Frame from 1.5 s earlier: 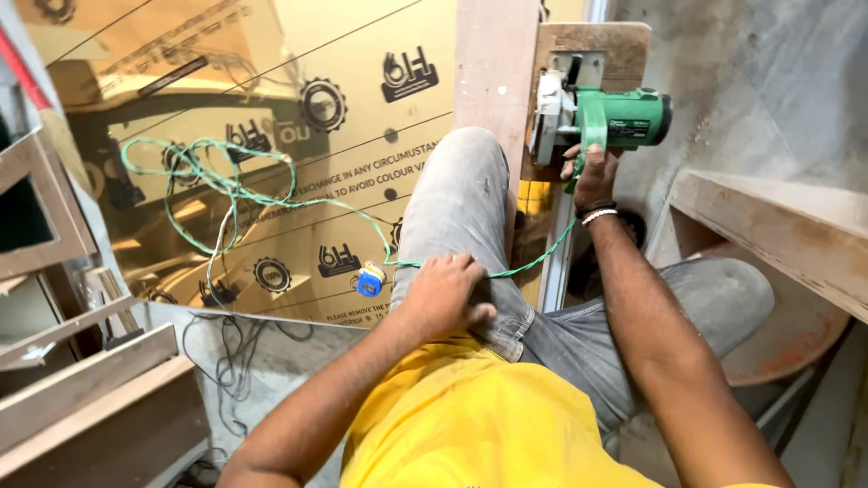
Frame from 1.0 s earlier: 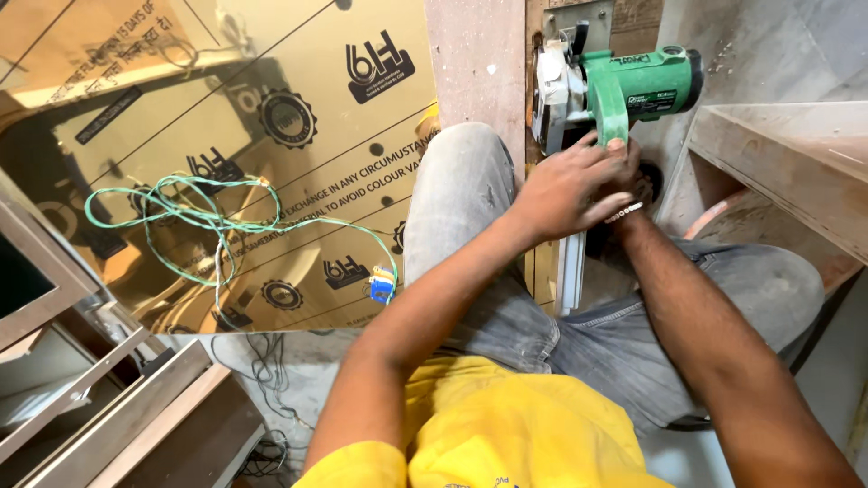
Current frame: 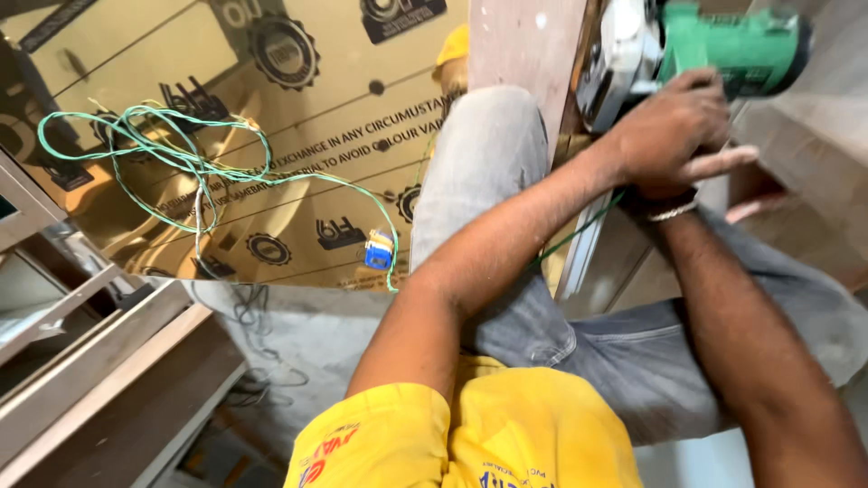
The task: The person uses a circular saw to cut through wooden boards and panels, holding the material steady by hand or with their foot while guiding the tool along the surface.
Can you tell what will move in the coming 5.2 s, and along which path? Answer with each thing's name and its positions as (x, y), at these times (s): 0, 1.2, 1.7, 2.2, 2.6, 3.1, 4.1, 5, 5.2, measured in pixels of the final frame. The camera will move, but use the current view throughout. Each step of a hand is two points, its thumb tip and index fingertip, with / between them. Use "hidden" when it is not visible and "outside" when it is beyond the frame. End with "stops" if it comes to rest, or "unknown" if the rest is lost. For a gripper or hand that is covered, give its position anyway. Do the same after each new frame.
green circular saw: (685, 52) (568, 107) (656, 79) (655, 55) (656, 54) (652, 54) (648, 53) (653, 45) (650, 45)
left hand: (751, 161)/(706, 153) (726, 153)/(677, 150) (719, 165)/(682, 162) (735, 163)/(705, 159) (700, 135)/(692, 119) outside outside outside outside
right hand: (699, 128)/(675, 106) (681, 152)/(649, 132) (689, 139)/(647, 122) (684, 138)/(638, 123) (673, 136)/(629, 123) (661, 135)/(615, 128) (652, 142)/(610, 134) (657, 129)/(609, 126) (655, 129)/(609, 125)

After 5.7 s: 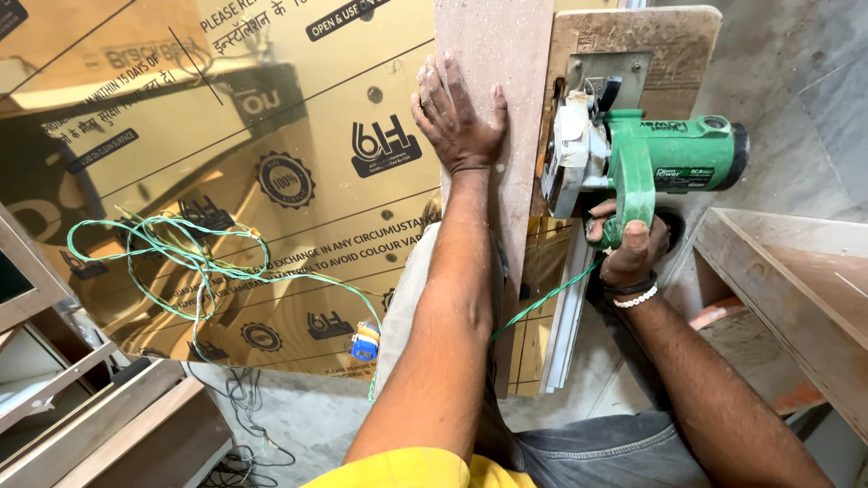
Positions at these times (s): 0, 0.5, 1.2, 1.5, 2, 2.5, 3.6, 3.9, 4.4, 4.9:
green circular saw: (632, 146) (636, 142) (639, 134) (642, 129) (643, 124) (644, 118) (654, 102) (656, 96) (662, 87) (665, 80)
right hand: (640, 220)/(600, 209) (647, 218)/(601, 204) (649, 209)/(604, 196) (651, 206)/(606, 191) (652, 200)/(606, 186) (653, 194)/(607, 180) (665, 179)/(615, 165) (669, 176)/(618, 160) (671, 167)/(621, 154) (674, 160)/(621, 149)

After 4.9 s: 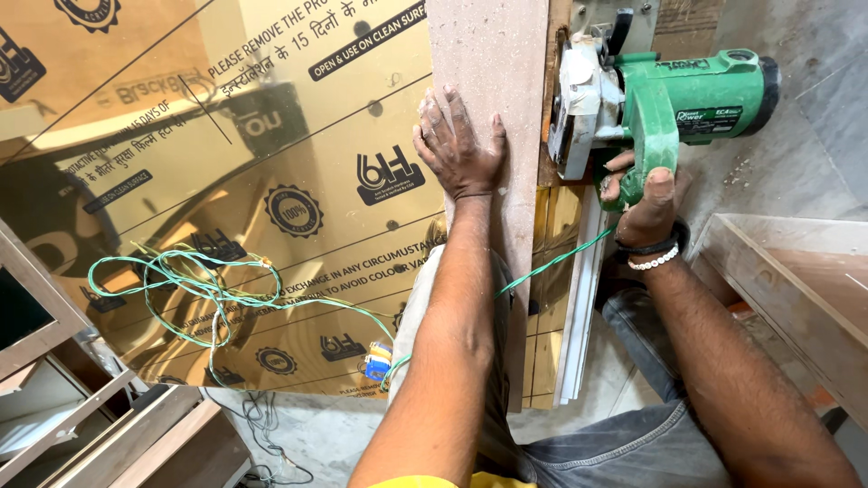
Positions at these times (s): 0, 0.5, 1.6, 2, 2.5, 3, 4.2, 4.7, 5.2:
green circular saw: (651, 98) (653, 90) (660, 73) (662, 63) (662, 60) (664, 54) (674, 40) (670, 15) (664, 13)
left hand: (496, 118)/(446, 88) (497, 118)/(446, 88) (498, 132)/(448, 102) (495, 135)/(447, 106) (494, 137)/(448, 108) (494, 139)/(446, 109) (497, 143)/(451, 111) (499, 116)/(444, 97) outside/(413, 3)
right hand: (666, 173)/(614, 165) (669, 165)/(619, 158) (673, 155)/(621, 150) (677, 149)/(622, 146) (677, 141)/(624, 137) (679, 133)/(622, 131) (690, 116)/(636, 113) (682, 80)/(637, 83) (679, 46)/(628, 59)

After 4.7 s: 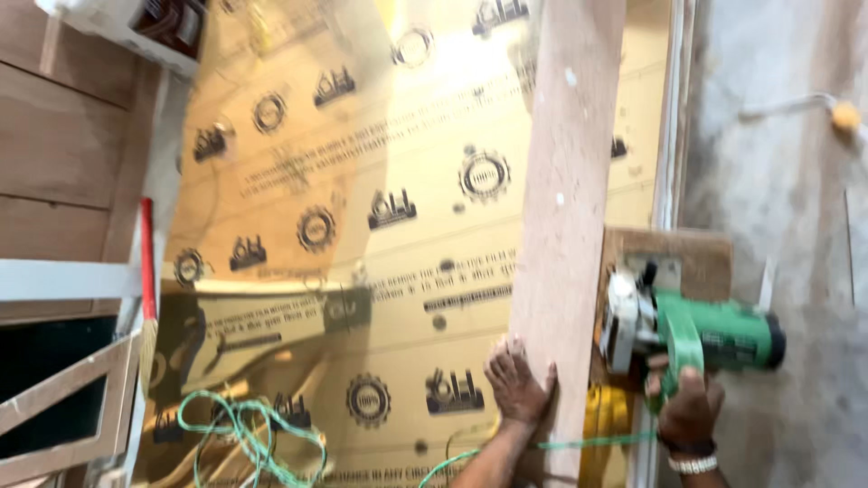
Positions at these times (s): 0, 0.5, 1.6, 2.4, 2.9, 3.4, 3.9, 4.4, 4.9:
green circular saw: (678, 325) (677, 324) (683, 304) (682, 303) (686, 300) (687, 298) (691, 293) (696, 291) (696, 302)
left hand: (551, 363)/(511, 338) (547, 282)/(503, 278) (548, 279)/(505, 273) (547, 283)/(505, 276) (546, 285)/(504, 278) (547, 286)/(504, 278) (549, 287)/(505, 278) (550, 287)/(506, 279) (550, 294)/(506, 286)
right hand: (694, 371)/(661, 365) (691, 348)/(655, 348) (697, 340)/(669, 332) (702, 336)/(678, 326) (700, 333)/(683, 319) (702, 331)/(681, 318) (706, 327)/(673, 323) (709, 321)/(673, 320) (714, 324)/(680, 320)

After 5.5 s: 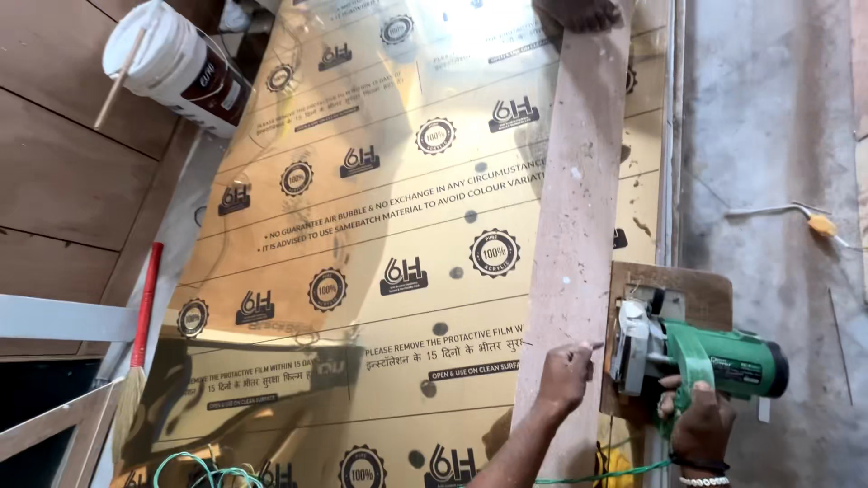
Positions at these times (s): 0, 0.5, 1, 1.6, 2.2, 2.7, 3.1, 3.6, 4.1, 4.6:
green circular saw: (688, 352) (689, 340) (688, 336) (695, 335) (692, 330) (694, 326) (699, 320) (701, 314) (703, 305) (710, 308)
green twisted power cord: (214, 473) (214, 473) (214, 473) (214, 473) (214, 473) (214, 473) (214, 473) (214, 473) (214, 473) (342, 471)
left hand: (587, 341)/(600, 344) (558, 302)/(530, 276) (574, 348)/(541, 313) (578, 348)/(544, 313) (577, 355)/(542, 318) (578, 359)/(544, 321) (580, 362)/(545, 324) (581, 364)/(546, 325) (581, 365)/(547, 325) (582, 478)/(563, 434)
right hand: (704, 380)/(673, 378) (701, 366)/(669, 367) (702, 365)/(670, 364) (713, 360)/(676, 360) (711, 355)/(673, 357) (716, 351)/(677, 353) (719, 346)/(681, 348) (724, 338)/(684, 343) (726, 329)/(683, 335) (731, 332)/(694, 338)

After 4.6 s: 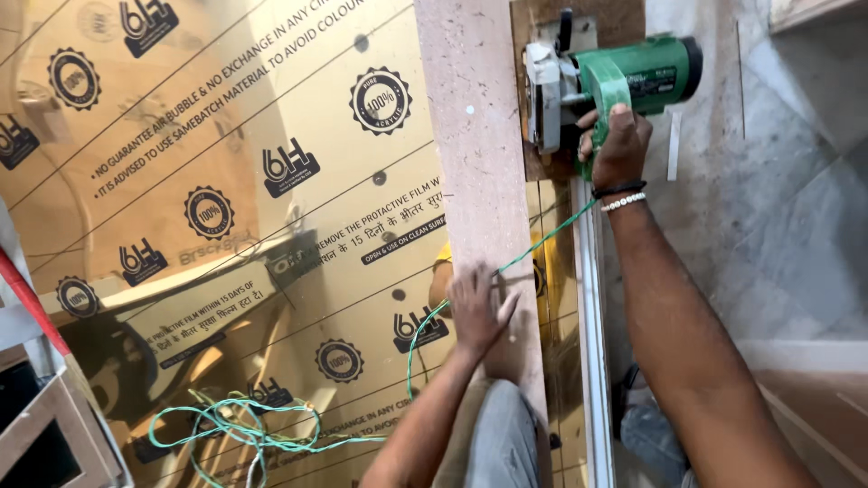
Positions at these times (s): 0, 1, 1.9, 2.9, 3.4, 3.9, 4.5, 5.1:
green circular saw: (604, 81) (609, 154) (617, 133) (602, 113) (608, 115) (624, 116) (632, 115) (633, 113)
green twisted power cord: (255, 434) (345, 406) (410, 285) (234, 416) stops
left hand: (513, 293)/(487, 264) (490, 231)/(466, 208) (510, 253)/(480, 199) (658, 170)/(647, 150) (657, 166)/(648, 145) (651, 160)/(641, 134) stops
right hand: (627, 103)/(591, 122) (638, 191)/(602, 193) (642, 168)/(603, 178) (603, 194)/(608, 165) (599, 191)/(598, 161) (592, 190)/(594, 166) (590, 187)/(598, 164) (586, 180)/(594, 166)

